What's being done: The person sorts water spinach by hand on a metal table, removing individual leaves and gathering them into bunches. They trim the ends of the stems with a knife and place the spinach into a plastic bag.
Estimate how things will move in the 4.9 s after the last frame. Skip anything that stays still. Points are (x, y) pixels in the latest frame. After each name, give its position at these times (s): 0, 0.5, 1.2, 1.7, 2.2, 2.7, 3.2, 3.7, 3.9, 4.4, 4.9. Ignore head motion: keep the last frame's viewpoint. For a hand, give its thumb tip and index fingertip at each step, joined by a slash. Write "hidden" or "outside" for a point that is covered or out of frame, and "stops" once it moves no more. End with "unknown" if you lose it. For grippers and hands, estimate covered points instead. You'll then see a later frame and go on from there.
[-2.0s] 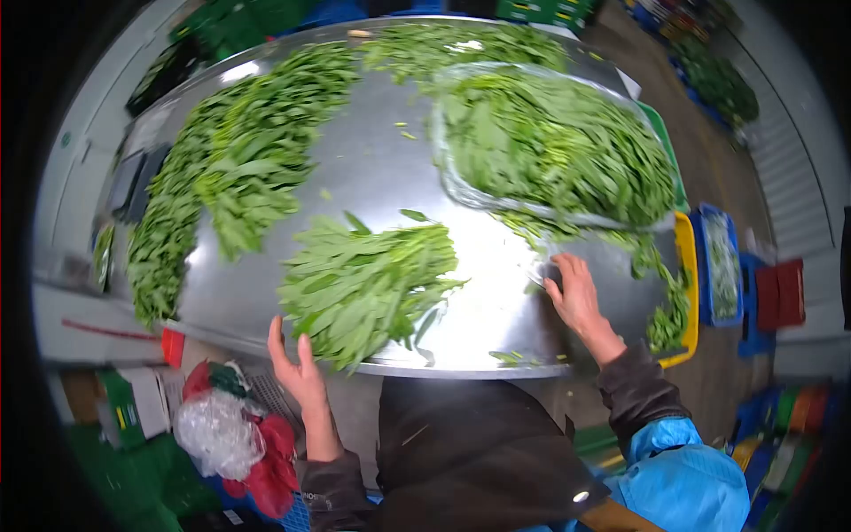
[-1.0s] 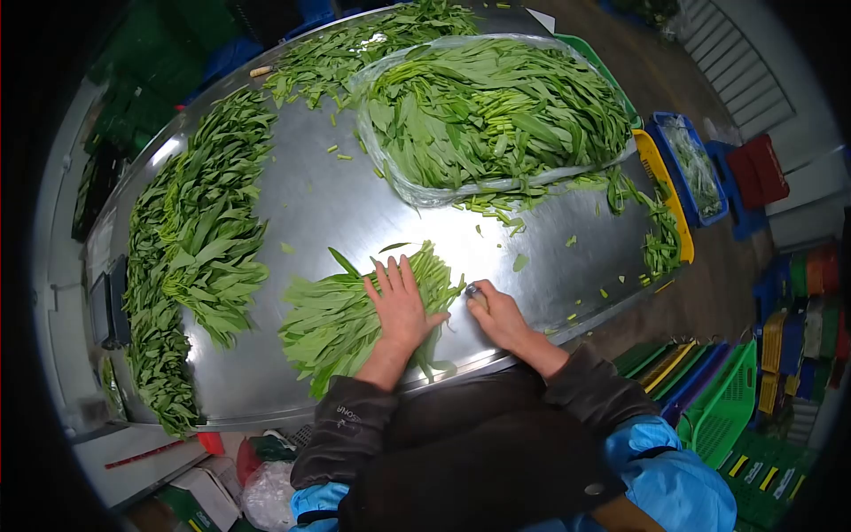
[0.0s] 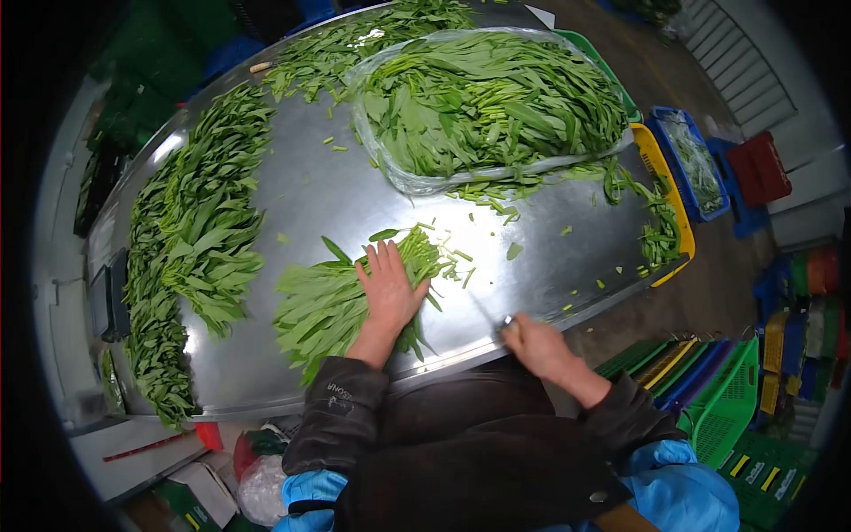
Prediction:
bunch of water spinach: (356, 301) (370, 310) (367, 292) (381, 285) (383, 266) (385, 282) (386, 294) (402, 304) (400, 307) (402, 312) (383, 316)
curved knife with wooden handle: (497, 317) (536, 267) stops
left hand: (424, 282)/(389, 243) (325, 261)/(318, 246) (366, 348)/(325, 294) (340, 326)/(332, 282) (325, 312)/(362, 266) (324, 310)/(360, 279) (319, 328)/(351, 298) (334, 332)/(373, 306) (331, 331)/(369, 307) (334, 335)/(370, 311) (311, 340)/(335, 321)
right hand: (507, 331)/(518, 324) (409, 351)/(423, 359) (354, 320)/(358, 334) (442, 347)/(436, 344) (465, 333)/(458, 333) (468, 248)/(473, 223) (528, 202)/(514, 217) (449, 224)/(445, 217) (465, 197)/(442, 202) (456, 195)/(445, 200) (475, 200)/(459, 212)

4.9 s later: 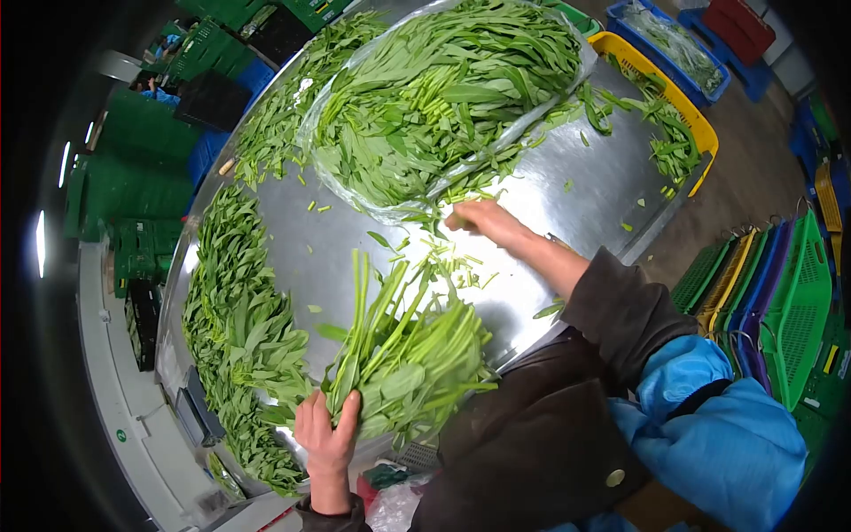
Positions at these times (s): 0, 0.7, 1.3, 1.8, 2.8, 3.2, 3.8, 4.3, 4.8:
bunch of water spinach: (404, 359) (373, 353) (372, 342) (363, 343) (380, 349) (384, 350) (396, 345) (390, 344) (405, 354)
left hand: (348, 404)/(354, 388) (335, 402)/(316, 379) (353, 387)/(300, 362) (344, 387)/(295, 367) (354, 389)/(319, 373) (358, 388)/(320, 370) (375, 386)/(338, 362) (369, 377)/(328, 358) (374, 390)/(345, 359)
right hand: (449, 210)/(444, 225) (443, 244)/(449, 244) (426, 275)/(424, 258) (477, 265)/(459, 225) (419, 234)/(432, 219) (429, 324)/(382, 277) (432, 279)/(409, 246) (405, 292)/(399, 264) (404, 304)/(396, 297)

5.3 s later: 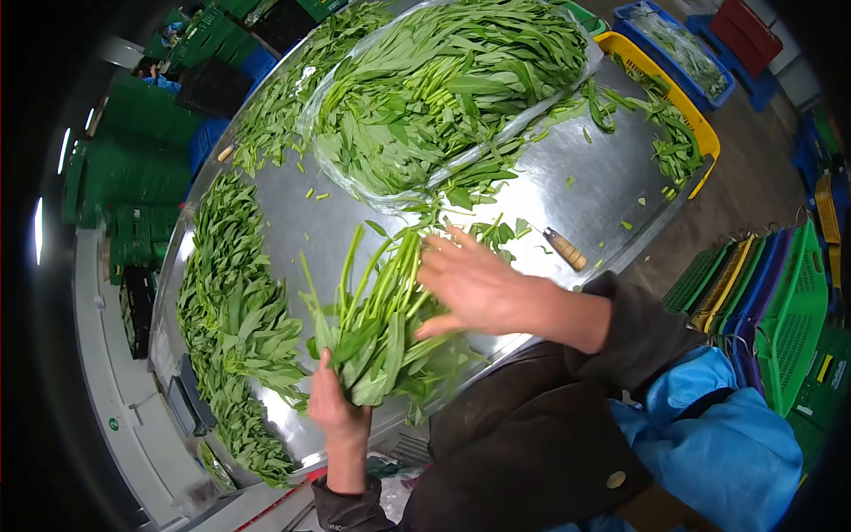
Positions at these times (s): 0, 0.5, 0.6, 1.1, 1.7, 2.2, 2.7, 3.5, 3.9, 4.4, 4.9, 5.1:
bunch of water spinach: (382, 335) (391, 344) (384, 343) (391, 341) (376, 334) (366, 338) (368, 336) (370, 344) (373, 343) (378, 337) (358, 340) (370, 334)
left hand: (367, 373)/(322, 350) (363, 383)/(317, 360) (362, 383)/(309, 361) (364, 382)/(315, 355) (351, 372)/(301, 343) (346, 382)/(292, 339) (351, 378)/(295, 336) (346, 393)/(297, 346) (353, 392)/(302, 346) (361, 384)/(309, 338) (337, 389)/(293, 348) (357, 377)/(303, 334)
right hand: (426, 324)/(428, 272) (469, 209)/(440, 212) (452, 196)/(438, 200) (422, 190)/(406, 206) (396, 284)/(403, 287) (419, 310)/(396, 251) (418, 302)/(425, 287) (468, 229)/(478, 200) (476, 169)/(454, 193) (408, 313)/(409, 308) (445, 217)/(463, 211) (405, 319)/(413, 287)

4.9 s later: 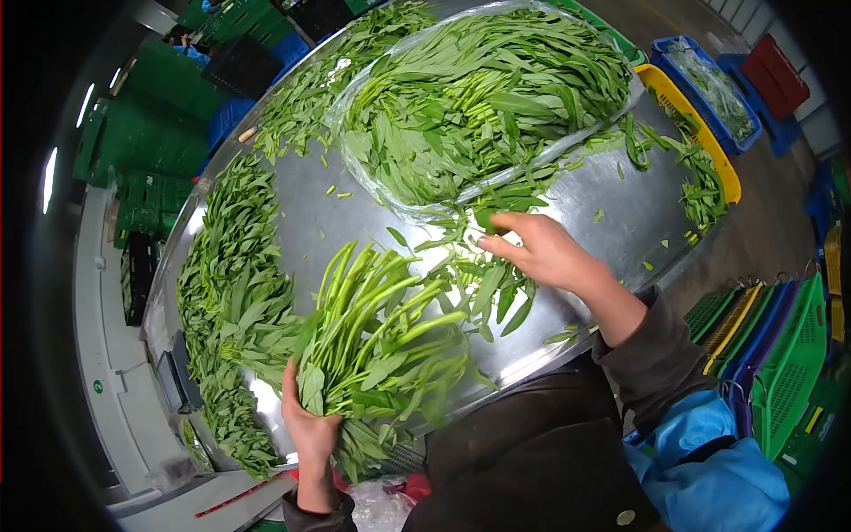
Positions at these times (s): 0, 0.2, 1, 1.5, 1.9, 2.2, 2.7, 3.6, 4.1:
bunch of water spinach: (370, 354) (384, 351) (384, 361) (385, 366) (392, 362) (378, 366) (356, 359) (364, 374) (407, 409)
left hand: (342, 402)/(300, 354) (366, 392)/(314, 342) (354, 402)/(318, 354) (355, 410)/(323, 366) (361, 407)/(327, 360) (354, 413)/(321, 367) (334, 412)/(302, 362) (355, 428)/(335, 379) (389, 464)/(382, 420)
right hand: (480, 242)/(496, 237) (426, 342)/(435, 307) (461, 267)/(449, 287) (469, 221)/(459, 240) (421, 366)/(412, 356) (474, 290)/(456, 297) (442, 388)/(404, 344) (412, 366)/(407, 356) (524, 235)/(513, 244)

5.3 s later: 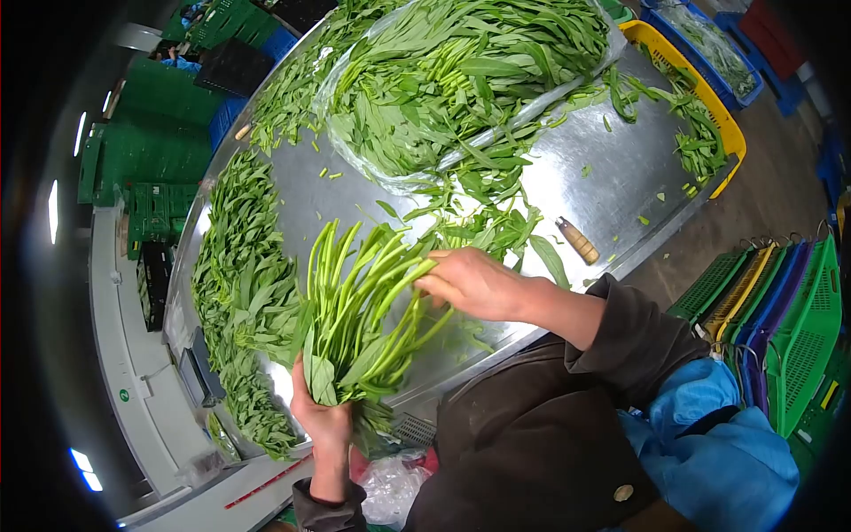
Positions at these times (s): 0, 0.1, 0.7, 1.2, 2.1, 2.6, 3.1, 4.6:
bunch of water spinach: (359, 332) (354, 334) (353, 331) (354, 332) (346, 358) (394, 392) (410, 378) (403, 368)
left hand: (350, 385)/(308, 349) (344, 386)/(302, 354) (339, 381)/(297, 347) (338, 384)/(299, 346) (324, 405)/(306, 360) (371, 463)/(371, 420) (409, 433)/(415, 397) (399, 418)/(399, 383)
right hand: (422, 285)/(431, 282) (450, 248)/(463, 252) (439, 246)/(423, 260) (433, 241)/(425, 256) (454, 281)/(454, 271) (471, 328)/(450, 306) (434, 338)/(431, 322) (396, 281)/(401, 287)

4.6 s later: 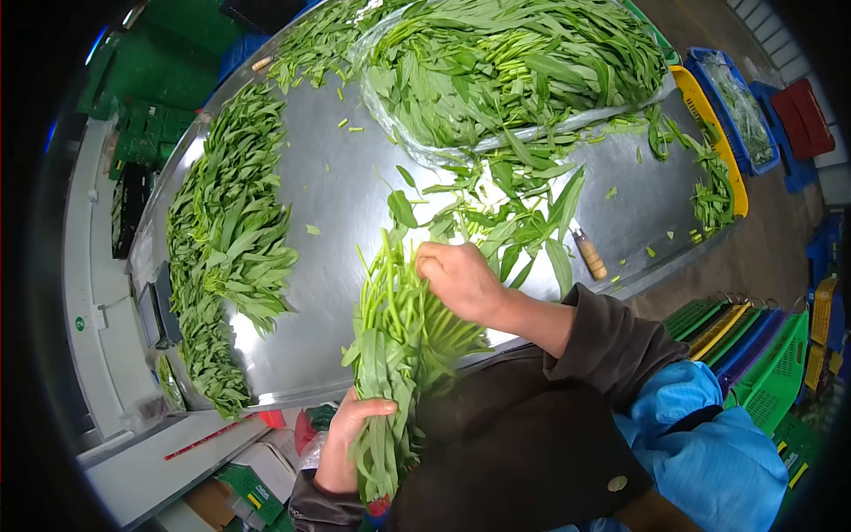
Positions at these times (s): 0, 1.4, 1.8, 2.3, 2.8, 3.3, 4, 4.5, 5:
bunch of water spinach: (399, 348) (295, 313) (279, 263) (350, 269) (342, 277) stops
left hand: (394, 403)/(394, 365) (279, 370)/(292, 352) (276, 337)/(271, 297) (319, 323)/(311, 259) (345, 346)/(345, 338) (399, 312)/(372, 287) unknown
right hand: (423, 256)/(423, 263) (513, 282)/(511, 274) (427, 314)/(421, 309) (456, 336)/(431, 322) (448, 279)/(436, 275) (445, 301)/(440, 299) (430, 304)/(420, 301) (444, 297)/(439, 296) (477, 302)/(472, 299)

